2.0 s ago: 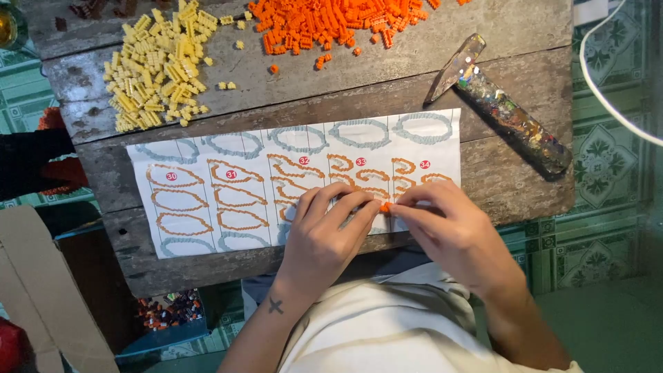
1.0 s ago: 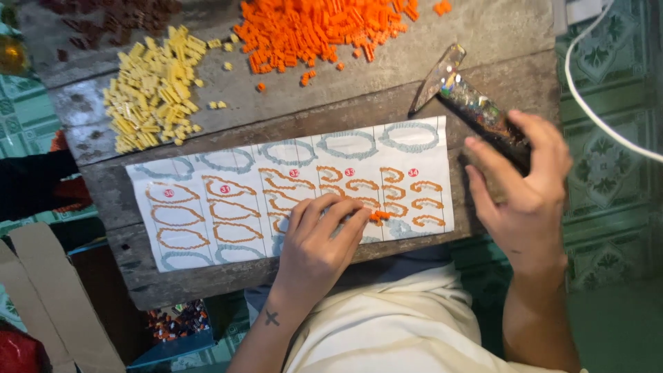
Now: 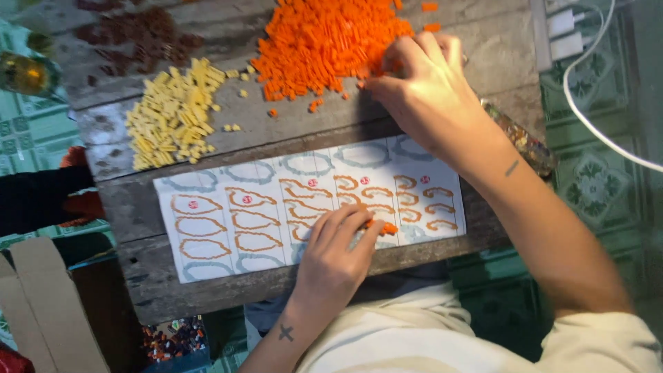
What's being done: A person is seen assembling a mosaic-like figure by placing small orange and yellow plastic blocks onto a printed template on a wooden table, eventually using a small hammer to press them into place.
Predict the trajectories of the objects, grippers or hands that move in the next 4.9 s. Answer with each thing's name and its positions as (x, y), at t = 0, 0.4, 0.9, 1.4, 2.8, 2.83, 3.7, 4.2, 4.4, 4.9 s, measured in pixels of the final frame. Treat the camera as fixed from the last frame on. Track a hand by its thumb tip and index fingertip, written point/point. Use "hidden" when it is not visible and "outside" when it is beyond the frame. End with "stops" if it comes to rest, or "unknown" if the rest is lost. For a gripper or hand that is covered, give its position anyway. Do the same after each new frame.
small orange block: hidden (398, 121) (450, 220) hidden (385, 234) (386, 234) hidden hidden hidden hidden
left hand: (369, 228)/(380, 223) (375, 231)/(378, 225) (377, 231)/(380, 226) (382, 231)/(380, 229) (381, 236)/(383, 228) (381, 236)/(384, 228) (376, 236)/(378, 230) (383, 233)/(378, 232) (381, 234)/(381, 229) (390, 235)/(395, 227)
right hand: (376, 99)/(372, 87) (396, 121)/(397, 120) (460, 217)/(447, 213) (424, 229)/(420, 223) (395, 233)/(393, 237) (395, 233)/(392, 237) (335, 116)/(330, 108) (362, 132)/(363, 136) (415, 200)/(415, 198) (423, 229)/(423, 230)

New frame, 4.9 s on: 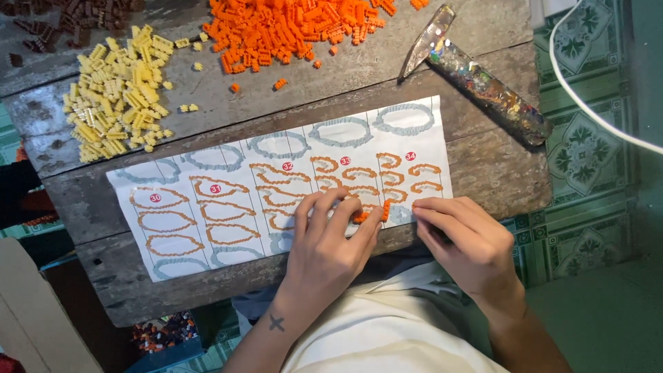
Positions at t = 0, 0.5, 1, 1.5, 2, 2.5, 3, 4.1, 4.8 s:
short orange block: (280, 84) (280, 84) (280, 84) (280, 84) (280, 84) (280, 84) (280, 84) (280, 84) (406, 154)
left hand: (378, 221)/(382, 213) (378, 221)/(383, 211) (378, 220)/(381, 210) (378, 221)/(382, 210) (374, 218)/(379, 210) (373, 217)/(376, 210) (374, 219)/(376, 210) (363, 227)/(370, 217) (361, 221)/(373, 215)
right hand: (412, 213)/(412, 214) (393, 212)/(394, 217) (394, 210)/(393, 213) (396, 208)/(392, 212) (431, 210)/(430, 205) (423, 214)/(418, 208) (402, 224)/(390, 216) (325, 88)/(312, 81) (409, 164)/(413, 162)

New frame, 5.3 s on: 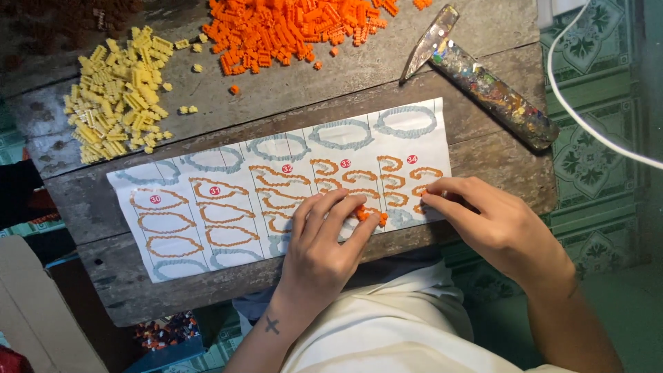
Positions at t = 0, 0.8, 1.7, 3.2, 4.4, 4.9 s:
curved orange block assembly: (372, 216) (372, 215) (370, 214) (351, 205) (359, 207) (357, 207)
short orange block: (423, 192) (385, 218) hidden hidden hidden hidden
tiny orange block: (317, 64) (317, 64) (317, 64) hidden (381, 212) (380, 211)
right hand: (447, 207)/(428, 195) (397, 226)/(394, 219) (433, 210)/(431, 199) (392, 151)/(388, 145) (393, 223)/(393, 215) (392, 219)/(387, 214)

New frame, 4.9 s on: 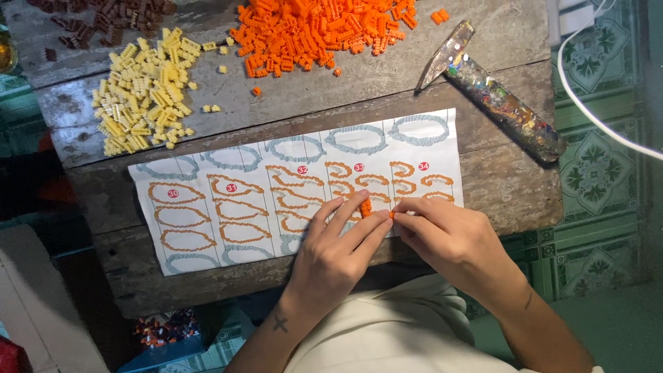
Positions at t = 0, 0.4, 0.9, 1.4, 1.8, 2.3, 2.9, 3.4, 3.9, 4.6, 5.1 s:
tiny orange block: (392, 214) hidden hidden hidden (411, 218) (426, 214) (395, 216) (393, 216) hidden hidden hidden
right hand: (402, 223)/(398, 218) (410, 235)/(414, 239) (419, 220)/(407, 211) (442, 215)/(448, 213) (413, 226)/(417, 223) (428, 223)/(433, 221) (401, 226)/(406, 223) (402, 226)/(404, 221) (415, 235)/(414, 239) (405, 222)/(419, 227) (387, 67)/(402, 59)

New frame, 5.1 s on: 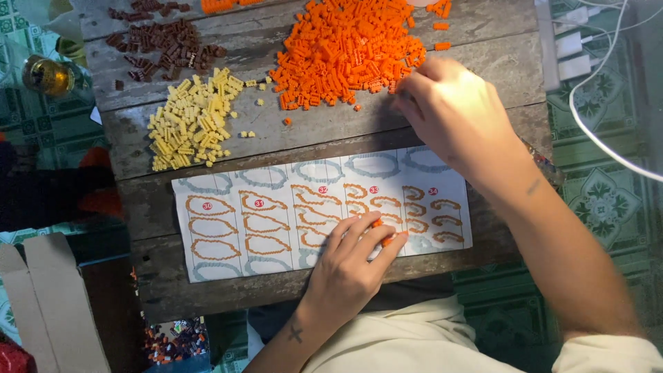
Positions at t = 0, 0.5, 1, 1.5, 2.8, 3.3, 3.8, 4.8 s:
orange block: hidden (390, 87) (447, 170) (436, 217) (403, 230) (402, 227) (400, 223) (399, 221)
small orange block: hidden hidden hidden hidden hidden hidden (398, 86) (431, 175)
right hand: (399, 102)/(412, 96) (403, 91)/(400, 85) (448, 181)/(439, 173) (446, 233)/(443, 221) (412, 241)/(411, 232) (413, 247)/(407, 235) (396, 99)/(408, 87) (468, 213)/(464, 205)

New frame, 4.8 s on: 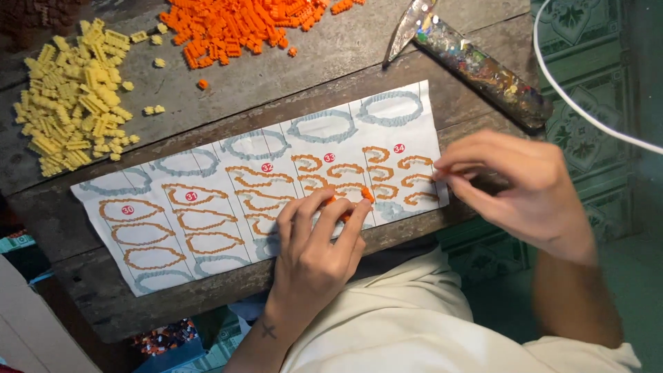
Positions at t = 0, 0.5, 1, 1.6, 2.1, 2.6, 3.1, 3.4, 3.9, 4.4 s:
small orange block: (399, 133) (425, 189) (422, 185) (415, 184) (379, 194) (377, 194) (376, 195) (376, 197) (374, 195) hidden
left hand: (350, 221)/(365, 205) (363, 218)/(366, 205) (370, 223)/(365, 208) (359, 221)/(370, 207) (365, 220)/(372, 205) (363, 221)/(371, 206) (360, 221)/(371, 206) (361, 223)/(372, 205) (357, 223)/(370, 206) (363, 221)/(366, 210)
right hand: (445, 175)/(439, 166) (424, 198)/(429, 192) (427, 202)/(426, 190) (418, 200)/(417, 193) (395, 207)/(388, 199) (387, 202)/(383, 198) (387, 201)/(382, 199) (384, 207)/(382, 198) (388, 206)/(385, 198) (387, 213)/(391, 208)

